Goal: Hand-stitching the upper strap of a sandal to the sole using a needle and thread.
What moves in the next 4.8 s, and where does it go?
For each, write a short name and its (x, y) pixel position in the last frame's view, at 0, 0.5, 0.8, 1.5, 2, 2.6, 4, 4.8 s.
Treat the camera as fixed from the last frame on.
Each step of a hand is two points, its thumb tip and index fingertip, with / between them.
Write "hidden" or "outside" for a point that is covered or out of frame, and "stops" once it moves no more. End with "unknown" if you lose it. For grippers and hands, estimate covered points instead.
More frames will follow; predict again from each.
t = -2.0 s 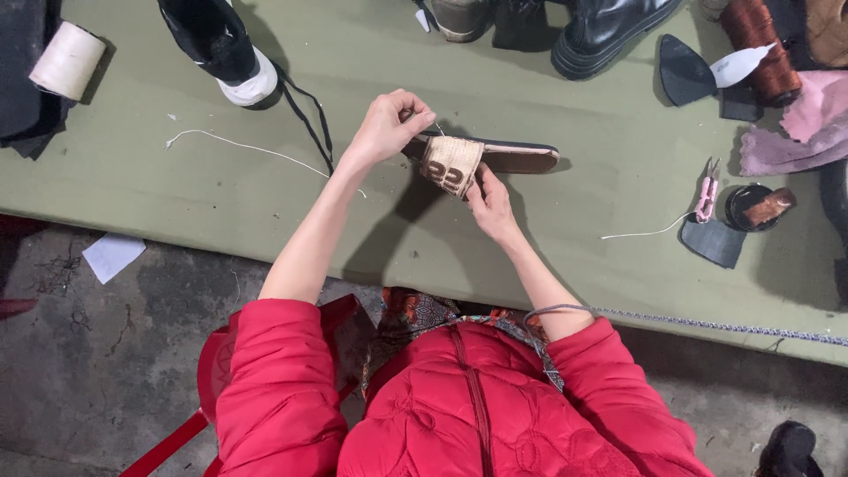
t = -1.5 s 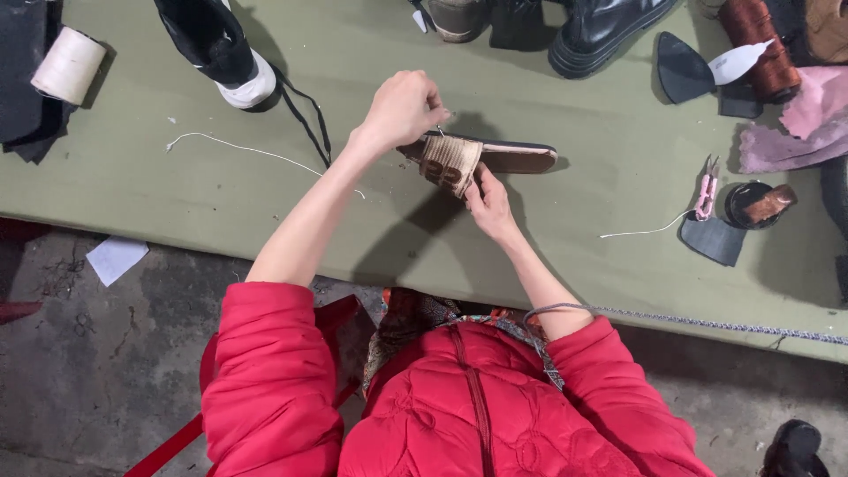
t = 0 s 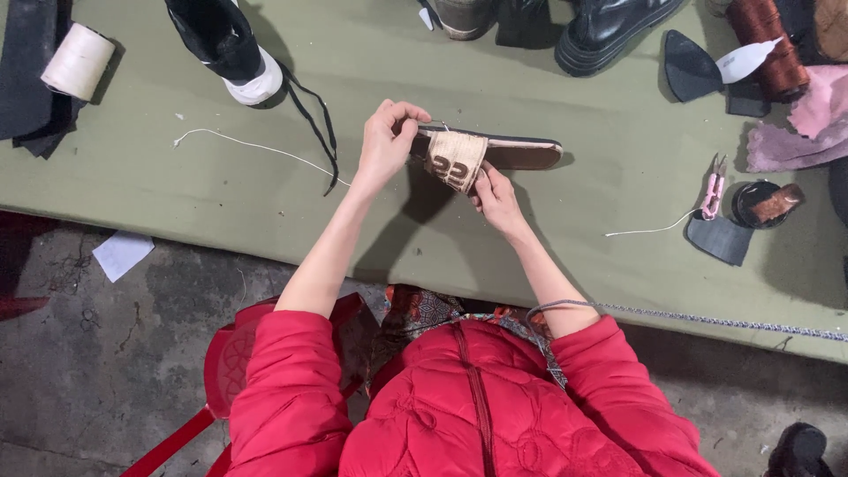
left hand: (410, 125)/(427, 120) (421, 156)/(426, 125) (427, 143)/(427, 124) (427, 136)/(425, 121) (427, 135)/(425, 123) (430, 132)/(426, 121) stops
right hand: (477, 168)/(463, 175) (478, 173)/(470, 173) (485, 180)/(482, 175) (480, 191)/(490, 179) (479, 192)/(489, 181) (472, 199)/(486, 189) (474, 192)/(465, 203) (481, 196)/(484, 206)

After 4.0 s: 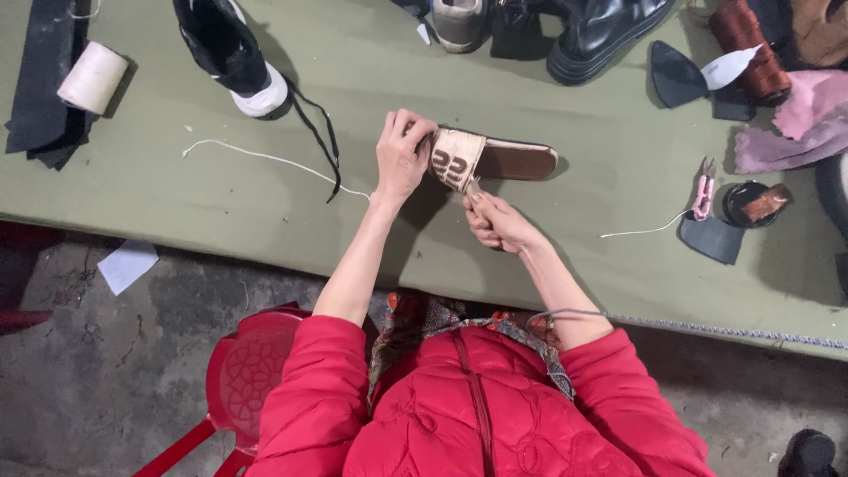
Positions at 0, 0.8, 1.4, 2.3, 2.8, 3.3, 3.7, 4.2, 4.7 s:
brown slide sandal with cream strap: (478, 156) (480, 158) (481, 149) (457, 173) (459, 179) (456, 180) (451, 175) (450, 167) (443, 169)
wooden-handled stitching awl: (473, 189) (480, 189) (481, 165) (452, 187) (453, 193) (454, 196) (459, 192) (465, 194) (452, 195)
left hand: (429, 133)/(434, 133) (433, 138)/(435, 132) (463, 142)/(432, 124) (446, 147)/(403, 120) (443, 147)/(406, 126) (439, 144)/(401, 129) (436, 150)/(398, 136) (409, 155)/(419, 168) (400, 148)/(401, 178)
right hand: (472, 195)/(464, 205) (479, 199)/(483, 209) (479, 174)/(487, 183) (452, 200)/(463, 189) (454, 199)/(458, 209) (452, 210)/(467, 209) (460, 209)/(469, 201) (468, 208)/(471, 187) (447, 198)/(459, 200)

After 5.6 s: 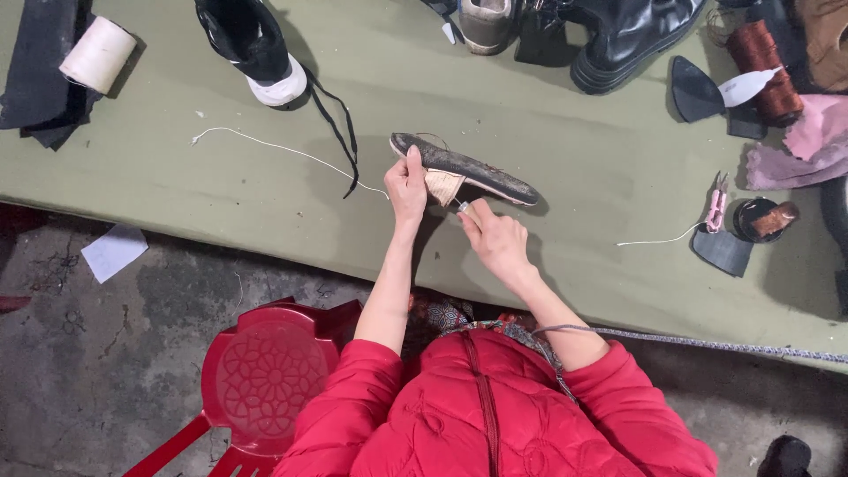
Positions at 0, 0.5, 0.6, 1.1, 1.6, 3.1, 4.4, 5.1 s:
brown slide sandal with cream strap: (460, 172) (460, 172) (461, 171) (455, 168) (452, 163) (474, 175) (484, 172) (479, 155)
wooden-handled stitching awl: (466, 209) (466, 200) (465, 196) (490, 202) (493, 213) (569, 207) stops
left hand: (414, 150)/(421, 181) (417, 149)/(420, 182) (416, 150)/(419, 182) (409, 145)/(413, 177) (390, 138)/(398, 149) (434, 156)/(434, 186) (438, 128)/(433, 148) (423, 110)/(422, 130)
right hand: (462, 217)/(476, 217) (462, 207)/(473, 199) (460, 202)/(472, 197) (486, 206)/(484, 205) (489, 220)/(487, 209) (445, 193)/(453, 178) (502, 176)/(495, 171) (455, 177)/(468, 159)

